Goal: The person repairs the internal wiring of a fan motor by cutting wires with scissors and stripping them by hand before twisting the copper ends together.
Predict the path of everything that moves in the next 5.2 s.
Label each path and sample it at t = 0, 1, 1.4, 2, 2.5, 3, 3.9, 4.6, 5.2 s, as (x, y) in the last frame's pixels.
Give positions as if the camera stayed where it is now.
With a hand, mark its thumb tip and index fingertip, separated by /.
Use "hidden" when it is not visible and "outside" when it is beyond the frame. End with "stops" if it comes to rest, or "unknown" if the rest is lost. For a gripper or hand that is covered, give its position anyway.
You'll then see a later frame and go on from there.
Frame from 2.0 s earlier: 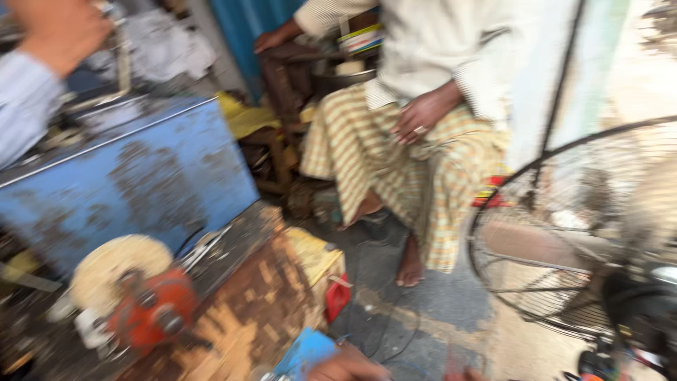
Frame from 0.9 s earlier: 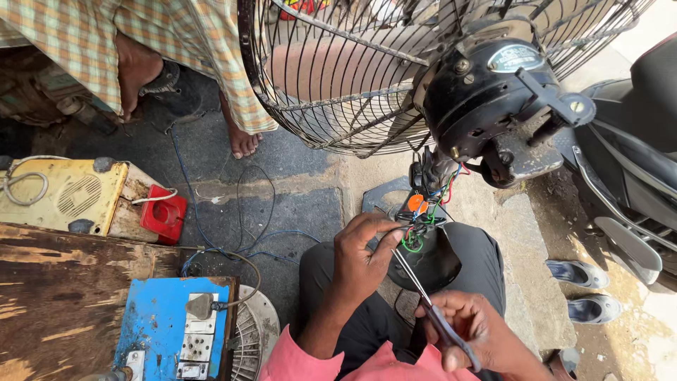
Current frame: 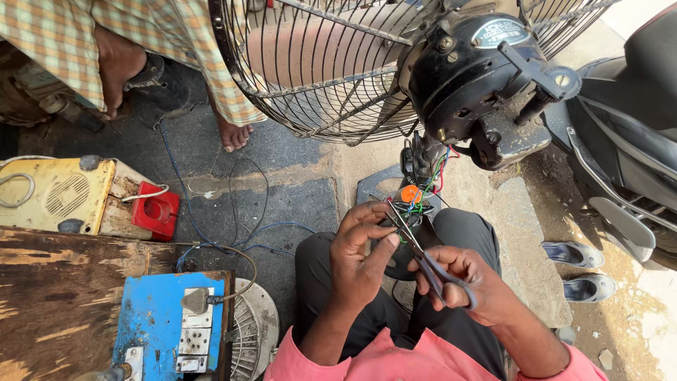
dark-handled metal scissors: (425, 259) (444, 298) (377, 284) (291, 253) (293, 264) stops
bundle of coloured fan wires with orange-capped capacitor: (416, 201) (423, 196) (423, 196) (423, 196) (422, 200) (430, 206) (429, 204) (434, 207) (429, 198)
left hand: (397, 240)/(395, 233) (336, 219)/(339, 214) (386, 293)/(382, 265) (288, 261)/(285, 252) (358, 250)/(355, 234) (396, 234)/(405, 220) (421, 231)/(416, 226) (428, 227)/(424, 213) (415, 229)/(417, 209)
right hand: (448, 298)/(415, 268) (451, 346)/(430, 296) (378, 327)/(388, 290) (417, 253)/(427, 241) (413, 248)/(414, 234) (437, 252)/(428, 245) (443, 242)/(449, 227) (437, 236)/(444, 224) (442, 224)/(440, 219)

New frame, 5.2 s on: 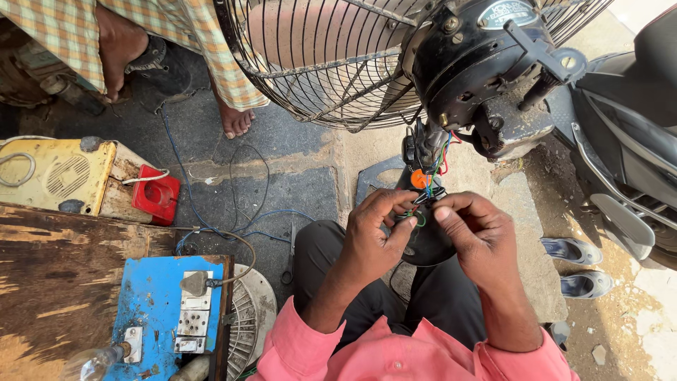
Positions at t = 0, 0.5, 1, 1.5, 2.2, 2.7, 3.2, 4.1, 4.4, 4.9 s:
left hand: (412, 220)/(415, 199) (426, 220)/(425, 197) (425, 206)/(424, 196) (424, 207)/(417, 199) (418, 215)/(419, 203) (412, 213)/(412, 201) (399, 206)/(399, 196) (421, 213)/(419, 201) (416, 208)/(416, 198) (417, 219)/(414, 209)
right hand: (440, 215)/(438, 210) (443, 207)/(439, 206) (443, 207)/(439, 208) (432, 230)/(437, 198) (429, 226)/(435, 199) (420, 222)/(424, 204) (431, 204)/(434, 201) (435, 214)/(433, 215) stops

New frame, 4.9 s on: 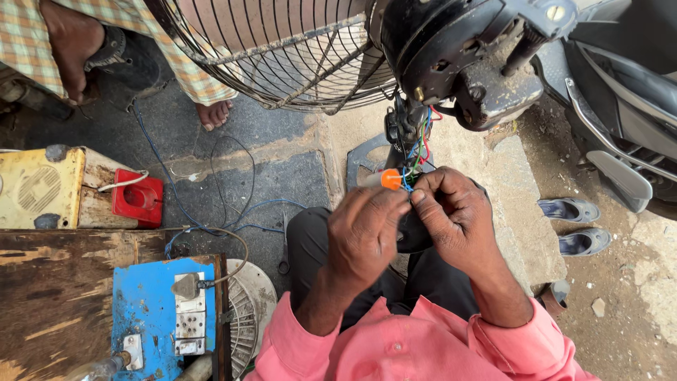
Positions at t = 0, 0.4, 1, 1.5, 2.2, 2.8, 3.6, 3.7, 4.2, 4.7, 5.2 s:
bundle of coloured fan wires with orange-capped capacitor: (406, 177) (410, 178) (414, 176) (418, 175) (421, 172) (423, 171) (425, 160) (421, 160) (406, 163) (398, 157) (399, 169)
left hand: (403, 204)/(399, 194) (405, 206)/(401, 196) (418, 214)/(410, 199) (420, 207)/(409, 179) (417, 202)/(418, 186) (419, 201)/(419, 184) (424, 183)/(423, 174) (418, 188)/(417, 176) (402, 190)/(387, 171) (386, 194)/(369, 175) (381, 200)/(366, 180)
right hand: (419, 196)/(421, 199) (420, 205)/(424, 205) (428, 201)/(426, 202) (433, 199)/(436, 200) (421, 211)/(431, 201) (427, 204)/(433, 200) (432, 188)/(436, 188) (428, 189)/(435, 178) (409, 194)/(412, 176) (398, 193)/(400, 158) (393, 197)/(392, 184)

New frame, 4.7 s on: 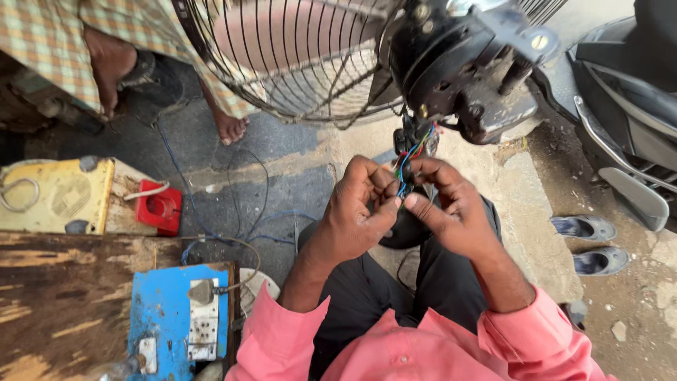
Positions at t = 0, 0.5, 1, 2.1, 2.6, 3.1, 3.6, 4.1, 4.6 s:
bundle of coloured fan wires with orange-capped capacitor: (407, 168) (408, 179) (419, 172) (416, 188) (418, 189) (408, 196) (409, 193) (410, 184) (412, 182)
left hand: (395, 203)/(380, 185) (391, 208)/(376, 189) (395, 192)/(385, 188) (395, 199)/(396, 189) (368, 197)/(361, 185) (391, 218)/(395, 216) (373, 189)/(371, 188) (382, 187)/(382, 182) (420, 225)/(410, 199)
right hand: (407, 203)/(409, 169) (403, 206)/(402, 194) (406, 192)/(417, 186) (410, 218)/(412, 205) (414, 221)/(416, 208) (418, 230)/(426, 204) (398, 222)/(401, 213) (400, 217)/(401, 205) (418, 216)/(420, 200)

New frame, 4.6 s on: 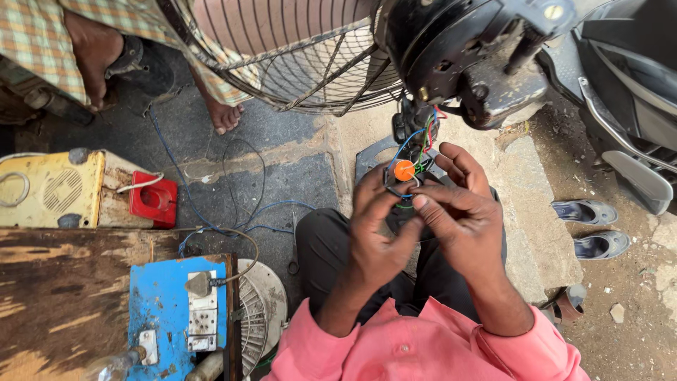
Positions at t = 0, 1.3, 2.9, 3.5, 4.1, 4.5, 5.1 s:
bundle of coloured fan wires with orange-capped capacitor: (410, 168) (411, 170) hidden (430, 156) (430, 156) (429, 160) (432, 169)
left hand: (418, 213)/(408, 186) (402, 205)/(396, 200) outside (357, 258)/(333, 236) (346, 249)/(321, 229) (408, 178)/(400, 165) (375, 174)/(380, 162)

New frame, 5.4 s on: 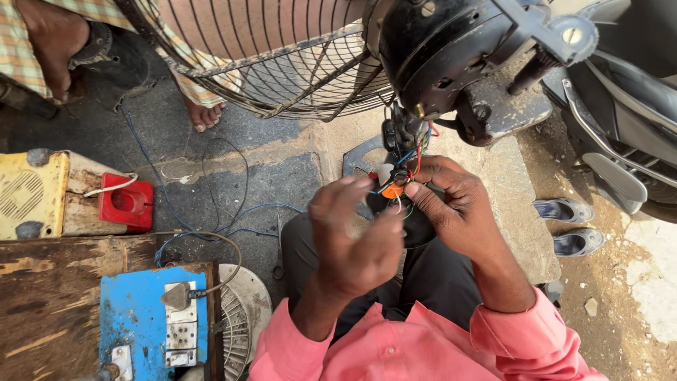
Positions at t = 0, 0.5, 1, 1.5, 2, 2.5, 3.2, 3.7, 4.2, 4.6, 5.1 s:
bundle of coloured fan wires with orange-capped capacitor: (402, 184) (411, 182) (412, 183) (415, 186) (417, 182) (413, 179) (417, 171) (421, 168) (415, 167) (407, 177) (412, 174)
left hand: (394, 211)/(387, 198) (406, 192)/(402, 183) (415, 198)/(405, 186) (419, 179)/(440, 162) (422, 162)/(440, 149) (420, 157)/(433, 148) (417, 148)/(435, 138) (425, 151)/(441, 136) (426, 165)/(424, 143) (414, 158)/(410, 140) (426, 177)/(424, 155)
right hand: (410, 189)/(405, 181) (421, 183)/(423, 165) (427, 190)/(435, 179) (434, 192)/(429, 177) (434, 181)/(435, 170) (429, 166)/(429, 159) (436, 170)/(442, 165) (445, 165)/(446, 161) (437, 176)/(439, 168) (436, 173)/(428, 167) (437, 168)/(431, 161)

